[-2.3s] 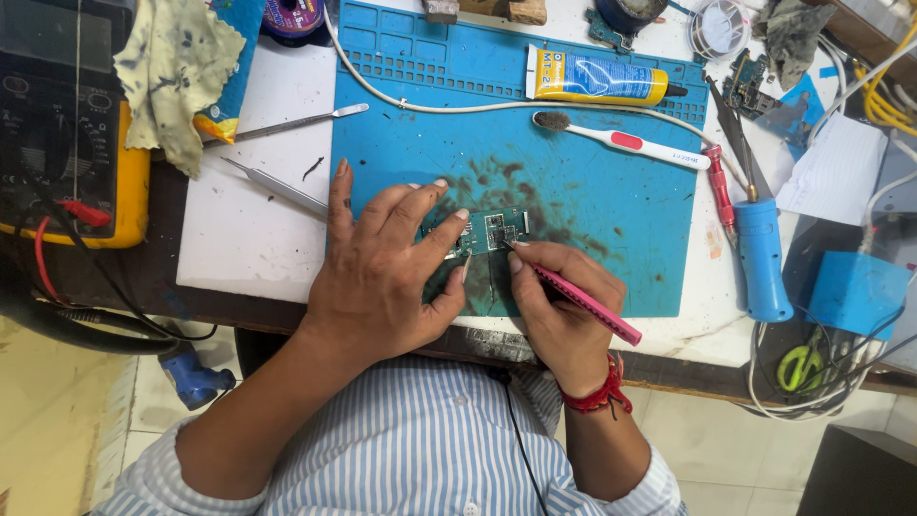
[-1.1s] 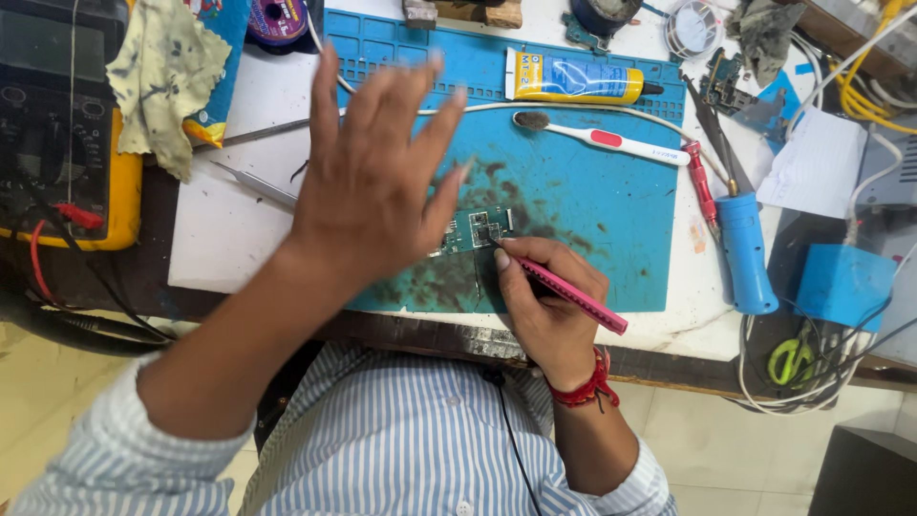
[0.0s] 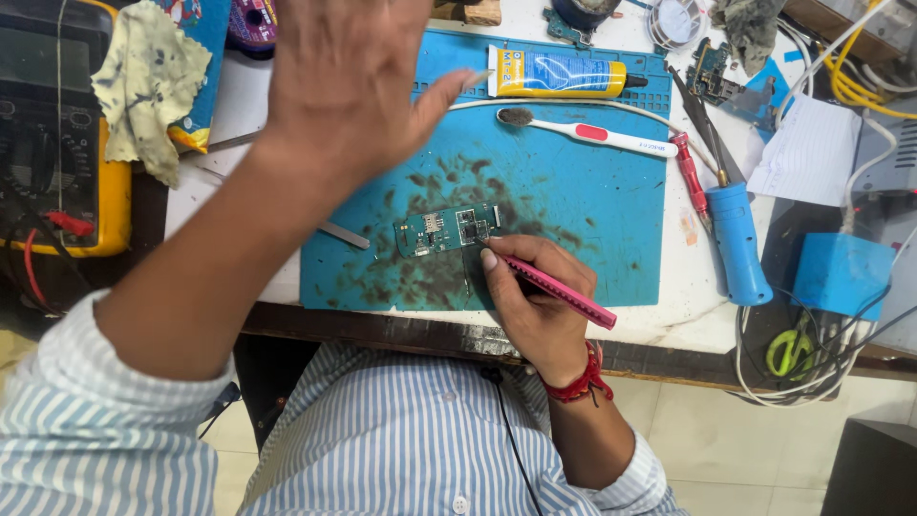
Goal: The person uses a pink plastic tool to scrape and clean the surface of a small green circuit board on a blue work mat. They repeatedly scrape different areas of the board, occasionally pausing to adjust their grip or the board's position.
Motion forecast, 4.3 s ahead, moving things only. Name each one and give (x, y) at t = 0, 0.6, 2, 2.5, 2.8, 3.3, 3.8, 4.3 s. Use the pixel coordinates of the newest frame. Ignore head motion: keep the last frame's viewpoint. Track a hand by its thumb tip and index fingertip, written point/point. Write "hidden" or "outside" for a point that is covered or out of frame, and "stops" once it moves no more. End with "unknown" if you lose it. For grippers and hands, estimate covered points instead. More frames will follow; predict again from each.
left hand: (456, 74)/outside (449, 268)/(442, 227) (450, 269)/(446, 228) (451, 268)/(446, 227) (439, 186)/(451, 115) (416, 74)/outside (445, 217)/(456, 166) (454, 268)/(451, 211)

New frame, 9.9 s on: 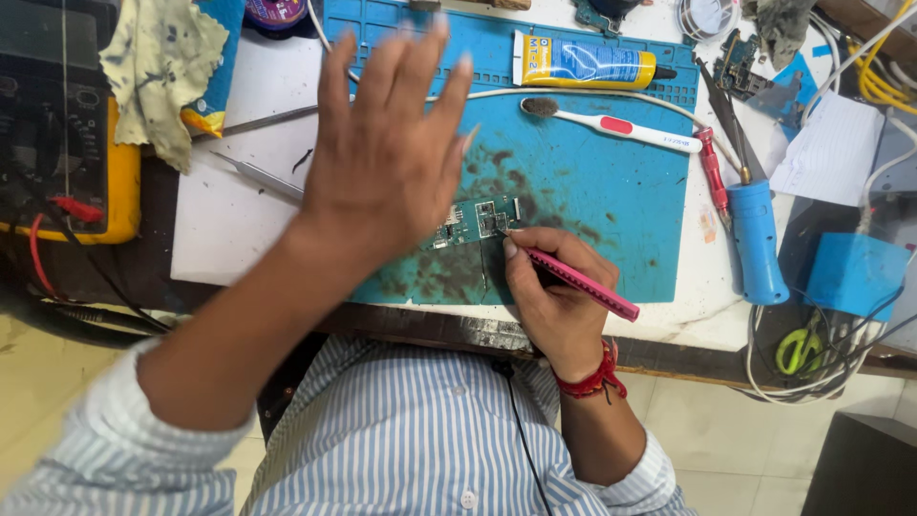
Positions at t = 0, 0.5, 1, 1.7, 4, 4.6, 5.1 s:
left hand: (461, 156)/(455, 84) (479, 75)/outside (488, 107)/outside (491, 107)/outside (490, 271)/(475, 215) stops
right hand: (514, 246)/(518, 236) (512, 243)/(517, 231) (509, 243)/(515, 233) (510, 244)/(517, 234) outside outside unknown

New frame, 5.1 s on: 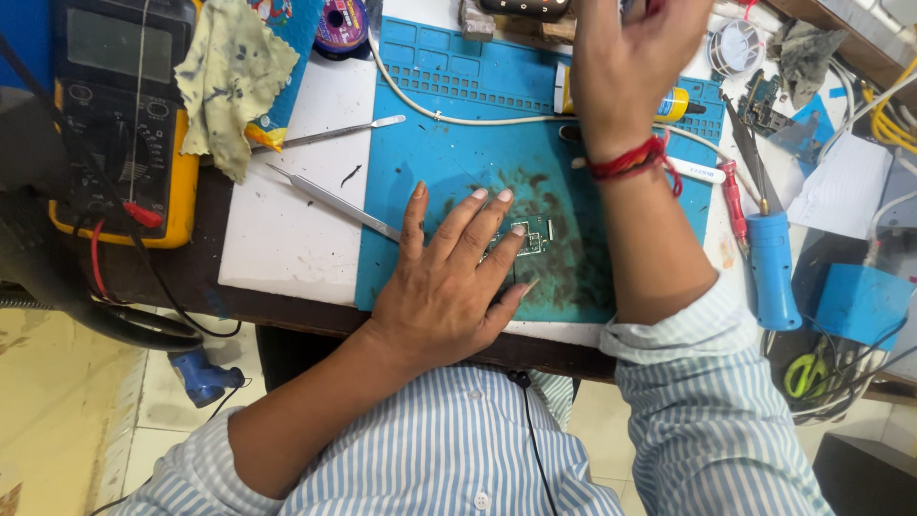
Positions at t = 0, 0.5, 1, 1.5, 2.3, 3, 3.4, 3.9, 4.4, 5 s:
pink pen-shaped scraping tool: hidden (505, 94) (500, 94) (506, 91) (508, 94) (494, 90) (487, 85) (490, 95) (500, 83) (492, 97)

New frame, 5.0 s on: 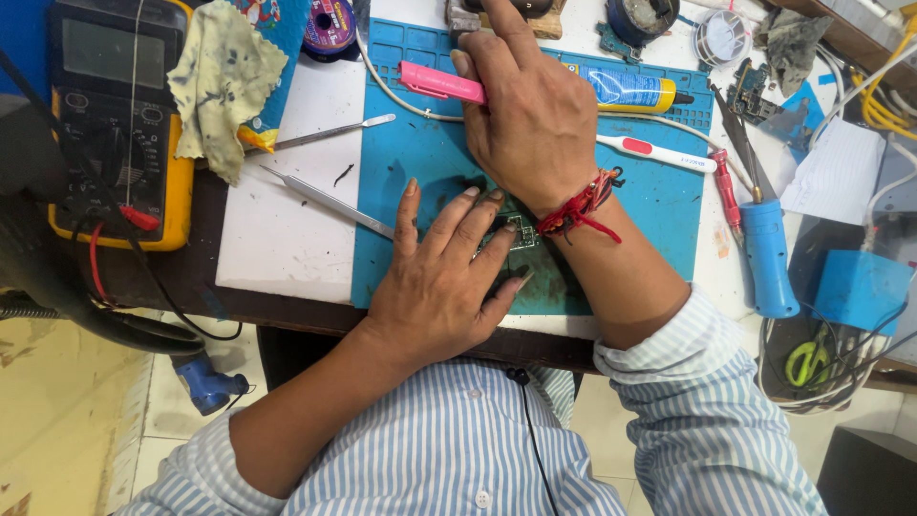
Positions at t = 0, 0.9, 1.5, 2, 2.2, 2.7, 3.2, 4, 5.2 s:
pink pen-shaped scraping tool: (480, 92) (459, 73) (457, 93) (547, 23) (552, 124) (603, 294) (652, 276) (654, 314) (602, 298)
left hand: (517, 286)/(504, 232) (519, 286)/(506, 231) (515, 287)/(504, 232) (516, 287)/(504, 234) (516, 287)/(503, 237) (511, 300)/(504, 280) (507, 288)/(490, 282) (518, 304)/(495, 293) (515, 277)/(510, 236)
right hand: (462, 68)/(470, 50) (448, 51)/(450, 18) (439, 66)/(445, 43) (534, 45)/(524, 19) (532, 110)/(528, 86) (550, 301)/(539, 284) (619, 246)/(630, 233) (588, 290)/(590, 272) (574, 253)/(582, 242)

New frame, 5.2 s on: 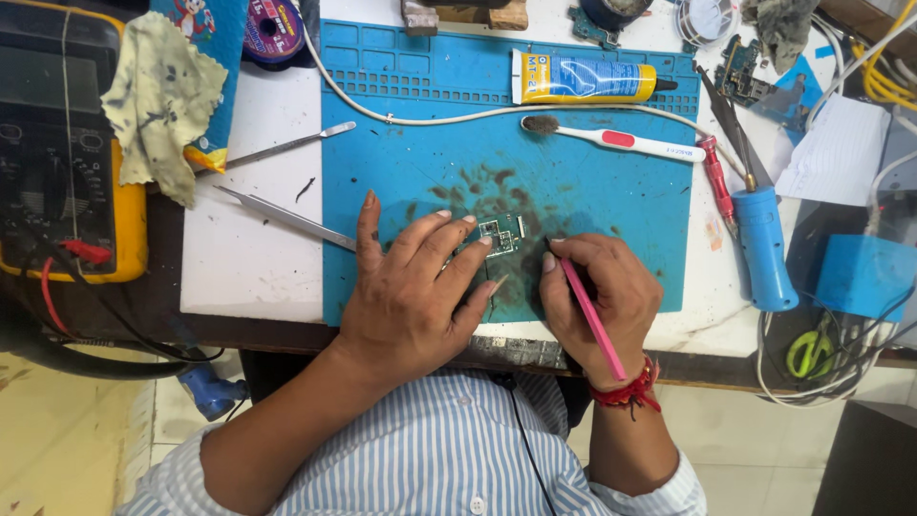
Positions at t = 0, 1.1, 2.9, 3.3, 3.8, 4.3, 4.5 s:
right hand: (554, 258)/(560, 247) (553, 256)/(560, 246) (531, 258)/(537, 251) (522, 261)/(529, 253) stops

